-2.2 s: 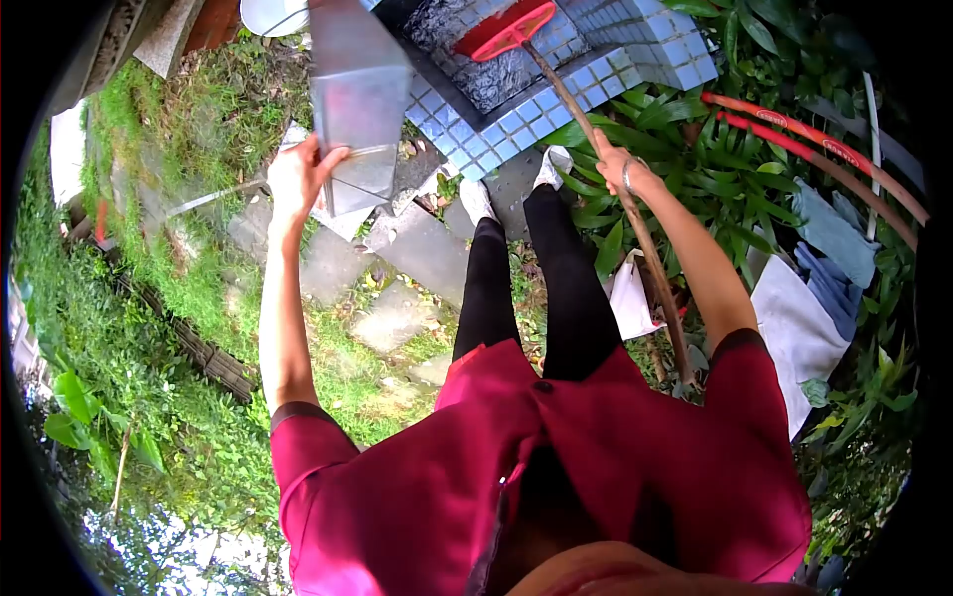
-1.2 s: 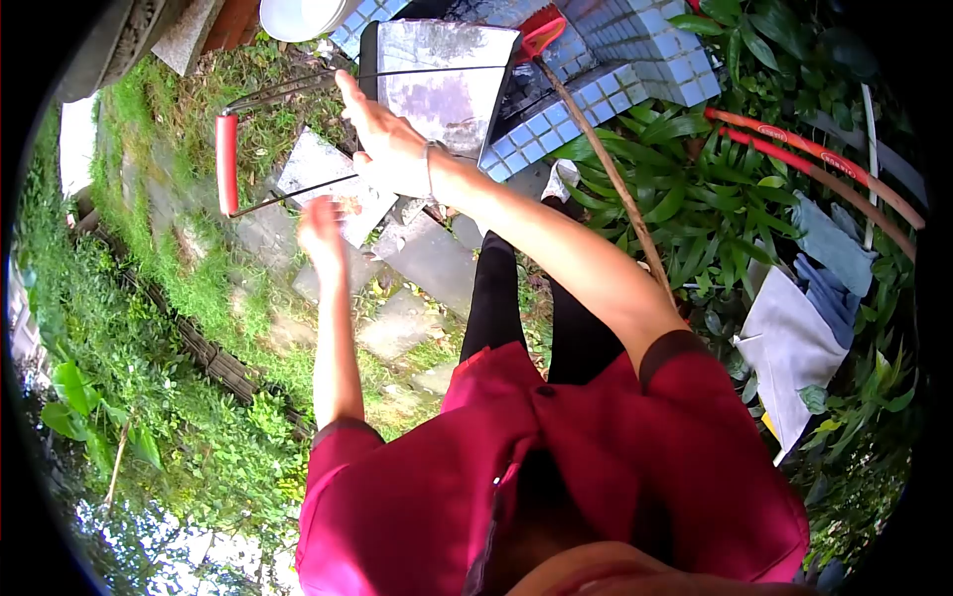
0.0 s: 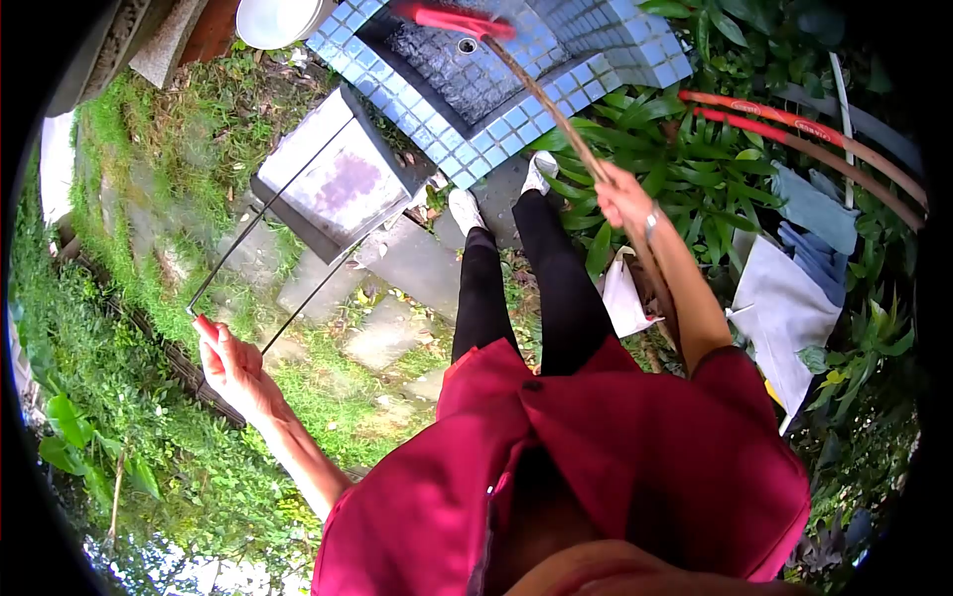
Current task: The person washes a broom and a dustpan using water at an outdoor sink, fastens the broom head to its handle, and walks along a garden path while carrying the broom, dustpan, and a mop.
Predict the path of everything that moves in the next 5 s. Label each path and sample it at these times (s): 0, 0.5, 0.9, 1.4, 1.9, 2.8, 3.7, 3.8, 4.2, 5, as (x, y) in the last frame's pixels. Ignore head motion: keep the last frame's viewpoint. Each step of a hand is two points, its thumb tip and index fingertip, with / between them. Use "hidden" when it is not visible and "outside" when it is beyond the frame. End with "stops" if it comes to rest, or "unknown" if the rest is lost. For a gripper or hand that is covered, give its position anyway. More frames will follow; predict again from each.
metal dustpan with wire handle and red grip: (337, 176) (340, 183) (367, 137) (340, 173) (317, 226) (314, 268) outside outside outside outside
red broom with wooden handle: (581, 146) (599, 144) (599, 144) (599, 144) (566, 162) (568, 191) (685, 134) (695, 132) (741, 111) (741, 111)
left hand: (218, 328)/(210, 316) (215, 342)/(211, 332) (229, 342)/(226, 340) (243, 344)/(245, 349) (239, 367)/(241, 369) (242, 385)/(244, 385) (316, 44)/(337, 30) outside unknown
right hand: (598, 184)/(592, 167) (629, 148)/(623, 132) outside (597, 21)/outside (589, 214)/(582, 197) (603, 248)/(600, 227) (698, 160)/(691, 135) (702, 160)/(694, 135) outside outside

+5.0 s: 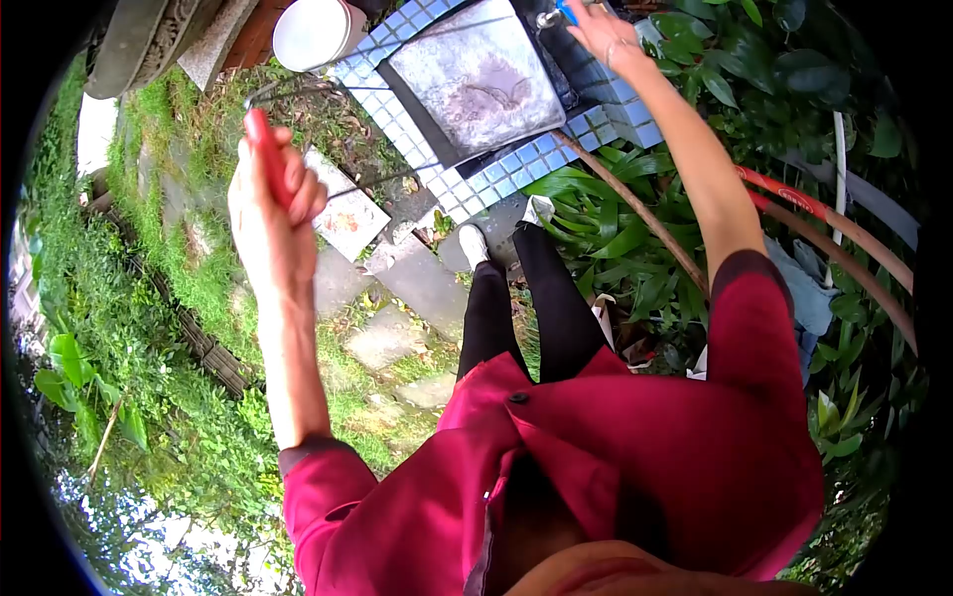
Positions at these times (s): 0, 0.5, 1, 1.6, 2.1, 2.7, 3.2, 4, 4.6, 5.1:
metal dustpan with wire handle and red grip: (471, 83) (339, 302) (285, 397) (312, 391) (355, 354) (376, 315) (278, 385) (295, 443) (249, 390) (164, 332)
red broom with wooden handle: (633, 201) (592, 240) outside outside outside (194, 434) (200, 500) (275, 507) (236, 464) (158, 401)
dark rag mop with wooden T-handle: (837, 221) (837, 221) (837, 221) (837, 221) (837, 221) (888, 218) (882, 211) (305, 238) (229, 147) (221, 148)
left hand: (250, 141)/(288, 134) (263, 285)/(274, 285) (228, 393)/(229, 398) (258, 377)/(223, 340) (256, 350)/(240, 346) (226, 336)/(234, 344) (242, 422)/(256, 426) (286, 458)/(292, 460) (245, 429)/(247, 428) (166, 365)/(169, 366)
right hand: (582, 29)/outside (609, 247)/(610, 216) (454, 455)/(454, 425) (374, 477)/(364, 459) (250, 447)/(241, 438) unknown

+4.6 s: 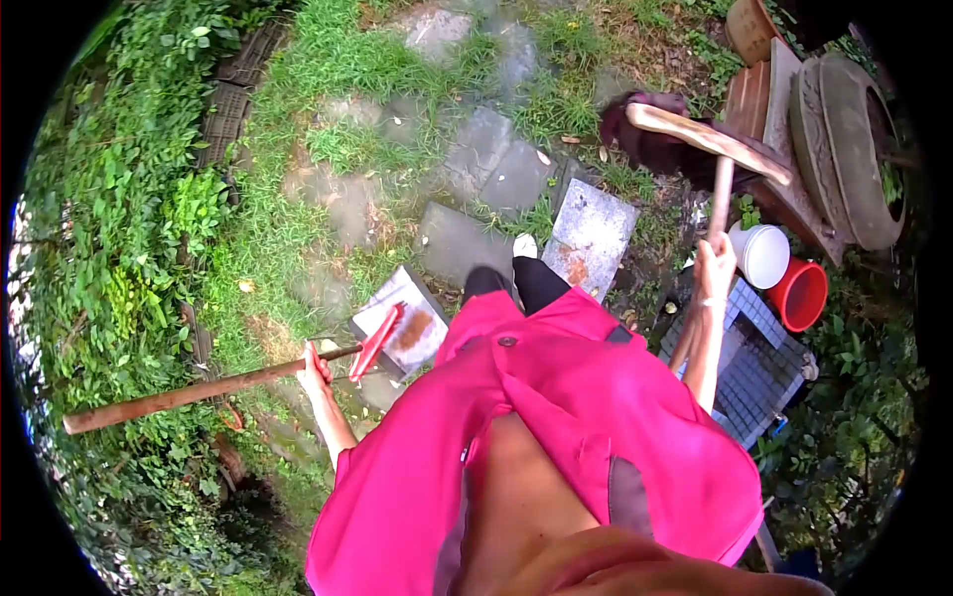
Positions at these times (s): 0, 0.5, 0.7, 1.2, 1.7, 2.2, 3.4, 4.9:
metal dustpan with wire handle and red grip: (402, 320) (379, 46) outside outside hidden hidden hidden hidden
red broom with wooden handle: (231, 384) (199, 104) outside hidden hidden hidden hidden hidden
dark rag mop with wooden T-handle: (719, 216) (656, 100) (637, 52) outside outside outside hidden hidden
left hand: (306, 345)/(313, 348) (294, 66)/(296, 78) outside outside unknown
right hand: (704, 240)/(708, 243) (640, 54)/(640, 56) outside/(622, 1) outside outside unknown

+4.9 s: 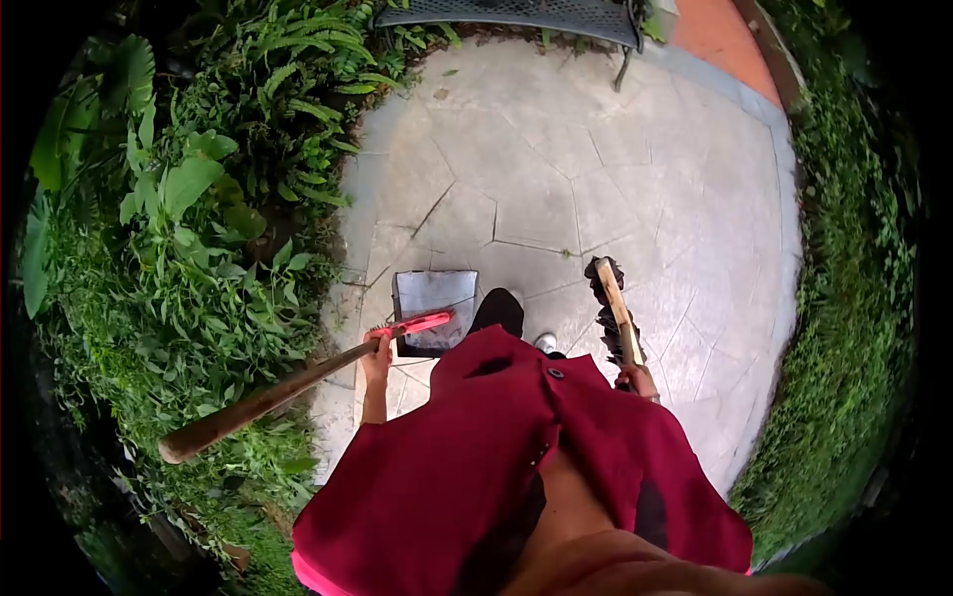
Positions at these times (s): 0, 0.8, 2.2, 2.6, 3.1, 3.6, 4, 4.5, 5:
metal dustpan with wire handle and red grip: (435, 310) (404, 104) (385, 98) (454, 239) (504, 389) (472, 489) (412, 556) (343, 595) (277, 576)
red broom with wooden handle: (298, 383) (308, 179) (420, 185) (637, 293) (641, 481) (593, 574) outside outside outside
dark rag mop with wooden T-handle: (625, 340) outside outside hidden hidden hidden hidden hidden hidden
left hand: (387, 333)/(384, 339) (371, 131)/(373, 137) (387, 125)/(397, 129) (487, 260)/(495, 257) (545, 433)/(555, 420) (534, 533)/(535, 525) (452, 593)/(455, 587) outside outside
right hand: (622, 366)/(624, 367) outside (407, 53)/(399, 61) (277, 135)/(266, 150) (58, 336)/(36, 365) (184, 591)/outside outside outside (162, 585)/(161, 589)

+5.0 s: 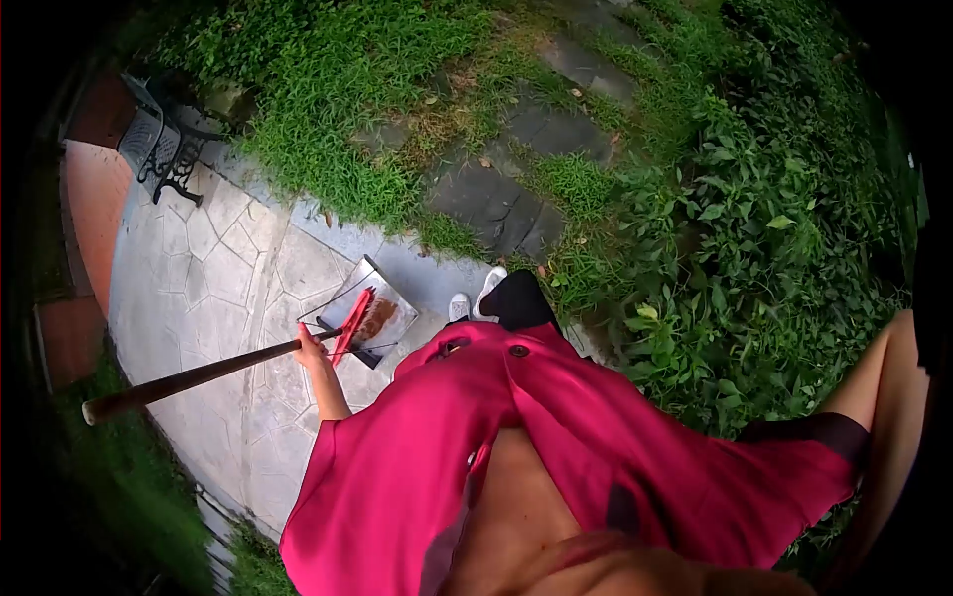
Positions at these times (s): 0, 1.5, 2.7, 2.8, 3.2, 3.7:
metal dustpan with wire handle and red grip: (366, 311) outside outside outside outside outside
red broom with wooden handle: (223, 367) outside outside outside outside outside
left hand: (300, 322)/(307, 335) outside outside outside outside outside

